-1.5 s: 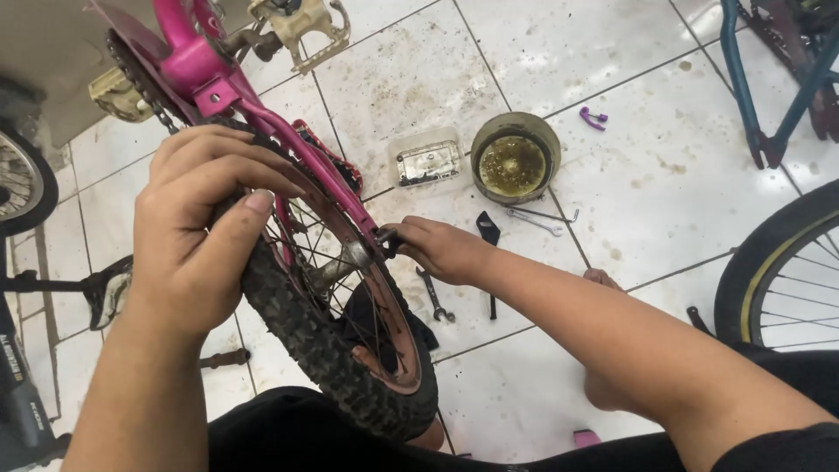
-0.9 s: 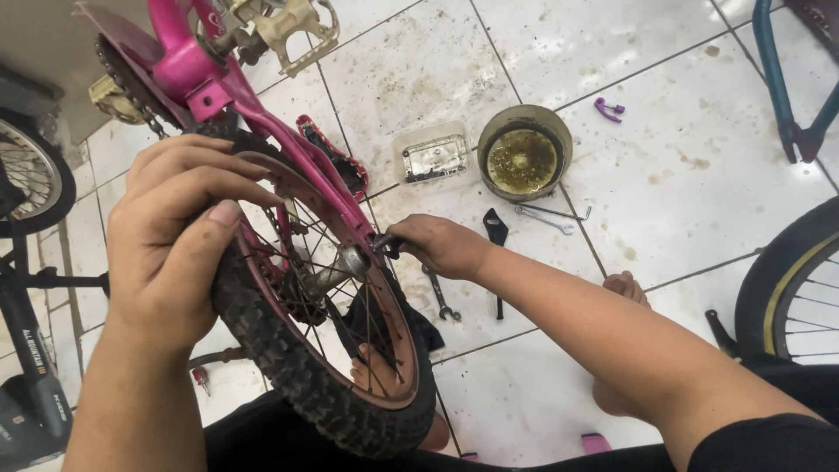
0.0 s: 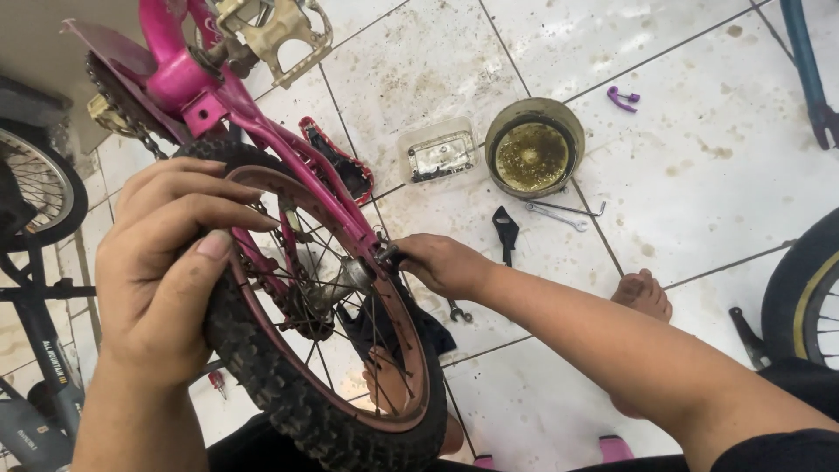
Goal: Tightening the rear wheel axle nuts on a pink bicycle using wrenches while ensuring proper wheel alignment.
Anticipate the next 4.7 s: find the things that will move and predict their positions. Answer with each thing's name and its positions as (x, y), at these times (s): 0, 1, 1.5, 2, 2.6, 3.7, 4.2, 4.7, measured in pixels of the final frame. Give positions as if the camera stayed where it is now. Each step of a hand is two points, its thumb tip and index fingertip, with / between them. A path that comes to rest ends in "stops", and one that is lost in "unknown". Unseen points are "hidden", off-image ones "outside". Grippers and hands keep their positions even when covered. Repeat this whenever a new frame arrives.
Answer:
pink bicycle's rear wheel: (321, 302) (331, 269) (332, 270) (328, 291) (326, 295) stops
black combination wrench: (392, 256) (393, 263) (393, 264) (393, 269) (394, 272) (393, 278) stops
left hand: (225, 265)/(269, 227) (226, 249)/(272, 212) (227, 248)/(273, 208) (225, 252)/(272, 214) (222, 244)/(270, 214) (214, 254)/(245, 256) (214, 242)/(245, 246) (215, 243)/(246, 247)
right hand: (403, 267)/(387, 251) (399, 274)/(388, 261) (407, 277)/(396, 270) (409, 281)/(396, 273) (407, 283)/(392, 282) (404, 290)/(397, 309) (402, 285)/(393, 297) (399, 282)/(393, 314)

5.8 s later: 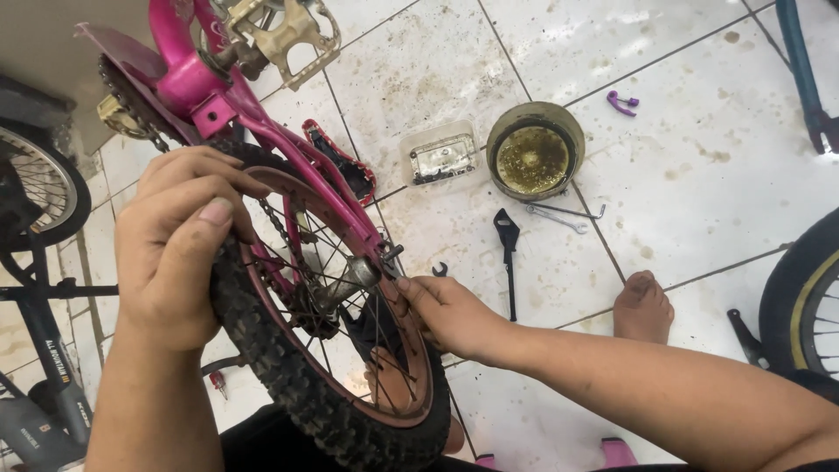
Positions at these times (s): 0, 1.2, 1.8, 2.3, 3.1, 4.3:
pink bicycle's rear wheel: (328, 302) (280, 328) (258, 345) (235, 364) (240, 368) (250, 373)
black combination wrench: (397, 281) (407, 324) (358, 287) (337, 329) (305, 277) (304, 239)
left hand: (222, 231)/(253, 239) (200, 223)/(234, 234) (188, 238)/(214, 246) (184, 250)/(205, 253) (182, 261)/(202, 263) (183, 263)/(203, 266)
right hand: (404, 282)/(394, 314) (384, 283)/(374, 318) (358, 343)/(370, 274) (353, 398)/(366, 372) (275, 298)/(295, 298) (261, 213)/(326, 253)

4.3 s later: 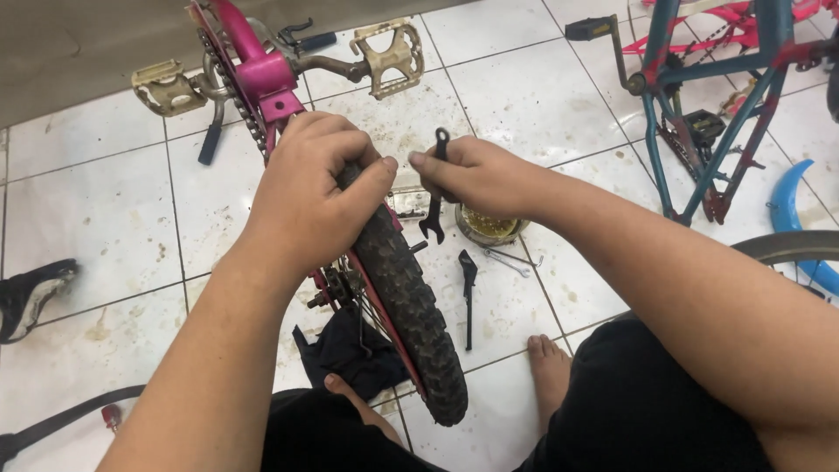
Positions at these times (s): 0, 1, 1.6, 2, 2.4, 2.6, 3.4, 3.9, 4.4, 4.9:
pink bicycle's rear wheel: (391, 275) (393, 264) (397, 273) (383, 216) (403, 254) (394, 257) (386, 259) (374, 238) (370, 231) (374, 227)
black combination wrench: (437, 187) (438, 221) (427, 103) (448, 124) (440, 156) (456, 164) (467, 202) (428, 234) (420, 237) (418, 221)
left hand: (386, 169)/(372, 184) (445, 288)/(372, 162) (326, 160)/(259, 116) (569, 361)/(554, 254) (362, 144)/(340, 130) (303, 154)/(298, 151) (311, 196)/(280, 166) (424, 287)/(391, 197) (426, 279)/(397, 214) (426, 284)/(397, 215)
right hand: (415, 161)/(444, 203) (448, 235)/(463, 235) (422, 115)/(406, 66) (428, 140)/(417, 109) (449, 159)/(436, 171) (449, 165)/(456, 186) (469, 188)/(463, 193) (436, 252)/(435, 238) (432, 263)/(431, 242) (417, 233)/(415, 217)

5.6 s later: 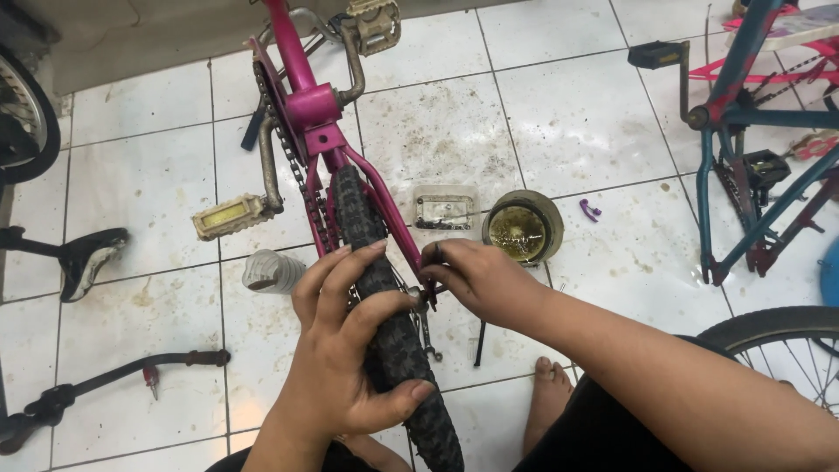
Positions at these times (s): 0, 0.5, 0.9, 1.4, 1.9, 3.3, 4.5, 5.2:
black combination wrench: (431, 273) (436, 241) (446, 263) (440, 278) (430, 259) (424, 261) (454, 253) (442, 302)
right hand: (429, 274)/(427, 265) (429, 218)/(426, 232) (444, 273)/(441, 265) (436, 289)/(432, 275) (425, 259)/(422, 256) (418, 257)/(409, 257) (455, 246)/(446, 252) (442, 311)/(438, 306)

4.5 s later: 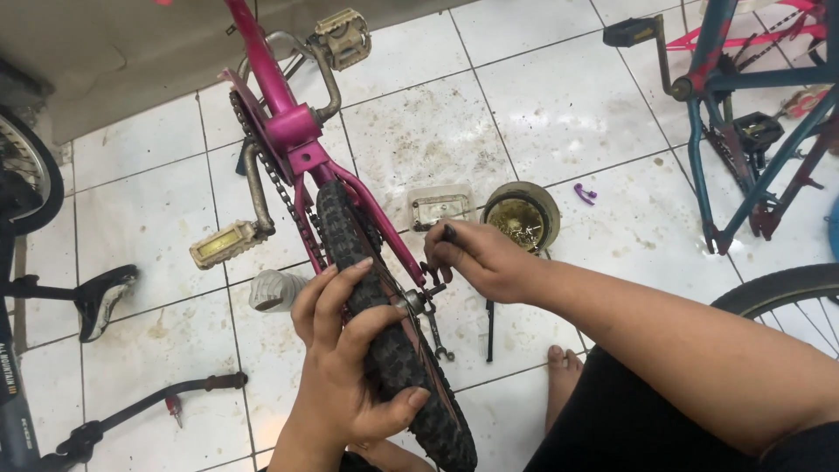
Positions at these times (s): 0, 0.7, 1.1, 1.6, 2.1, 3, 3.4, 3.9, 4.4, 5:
pink bicycle's rear wheel: (391, 321) (387, 320) (384, 315) (384, 313) (387, 313) (389, 330) (403, 305) (405, 295) (411, 321) (413, 356)
black combination wrench: (439, 256) (420, 306) (407, 270) (401, 257) (411, 237) (465, 280) (458, 287) (460, 295) stops
dark double open-ended wrench: (438, 336) (438, 336) (438, 336) (438, 336) (438, 336) (438, 336) (438, 336) (439, 322) (443, 292) (466, 341)
left hand: (429, 393)/(402, 313) (432, 393)/(406, 312) (430, 391)/(405, 312) (434, 393)/(409, 315) (432, 390)/(407, 315) (429, 398)/(408, 323) (439, 389)/(411, 322) (443, 387)/(410, 327) (439, 402)/(413, 323) (434, 400)/(411, 332)
right hand: (438, 249)/(431, 256) (433, 314)/(429, 310) (418, 276)/(411, 275) (412, 261)/(406, 264) (410, 234)/(406, 244) (456, 280)/(463, 277) (446, 313)/(447, 277) (439, 328)/(434, 311) (436, 298)/(432, 290) (438, 318)/(428, 293)

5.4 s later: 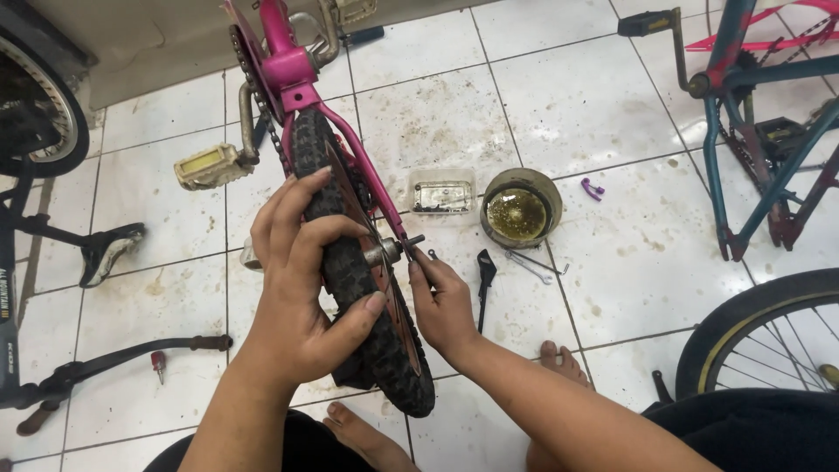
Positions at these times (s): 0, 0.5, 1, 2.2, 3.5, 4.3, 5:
pink bicycle's rear wheel: (359, 262) (351, 262) (350, 262) (352, 259) (376, 212) (374, 214) (389, 231)
black combination wrench: (437, 258) (437, 258) (437, 258) (437, 258) (445, 269) (436, 254) (417, 235)
dark double open-ended wrench: (416, 264) (411, 259) (449, 200) (460, 174) (513, 259) stops
left hand: (380, 308)/(365, 238) (380, 306)/(360, 233) (385, 312)/(362, 239) (384, 310)/(365, 235) (396, 288)/(367, 220) (403, 297)/(376, 232) (394, 304)/(369, 232)
right hand: (413, 271)/(407, 251) (410, 275)/(410, 277) (456, 208)/(444, 188) (458, 173)/(449, 159) (462, 294)/(456, 280) (436, 259)/(430, 263) (421, 236)/(413, 233)

